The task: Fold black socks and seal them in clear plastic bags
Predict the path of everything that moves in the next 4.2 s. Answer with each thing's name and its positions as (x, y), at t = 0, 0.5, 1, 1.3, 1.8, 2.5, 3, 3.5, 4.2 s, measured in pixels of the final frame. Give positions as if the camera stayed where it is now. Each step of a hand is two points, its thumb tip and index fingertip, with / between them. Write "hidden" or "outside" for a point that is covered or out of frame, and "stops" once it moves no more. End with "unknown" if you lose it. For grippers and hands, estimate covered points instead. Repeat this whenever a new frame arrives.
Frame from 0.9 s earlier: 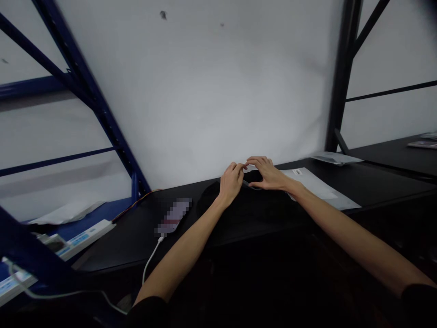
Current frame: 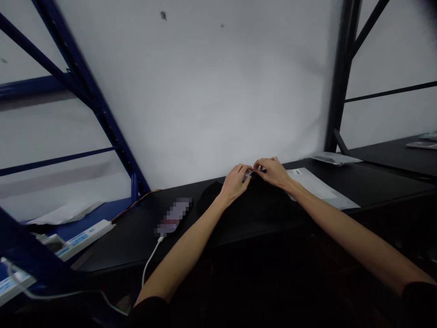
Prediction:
clear plastic bag with black socks: (250, 174) (249, 174) (248, 175) (248, 174) (248, 172) (241, 172) (239, 171) (234, 177) (238, 174)
left hand: (251, 176)/(254, 171) (247, 173)/(247, 172) (249, 174)/(248, 175) (249, 174)/(248, 174) (240, 167)/(241, 168) (225, 163)/(226, 162) (222, 165)/(222, 159) (252, 174)/(252, 172) (246, 171)/(247, 169)

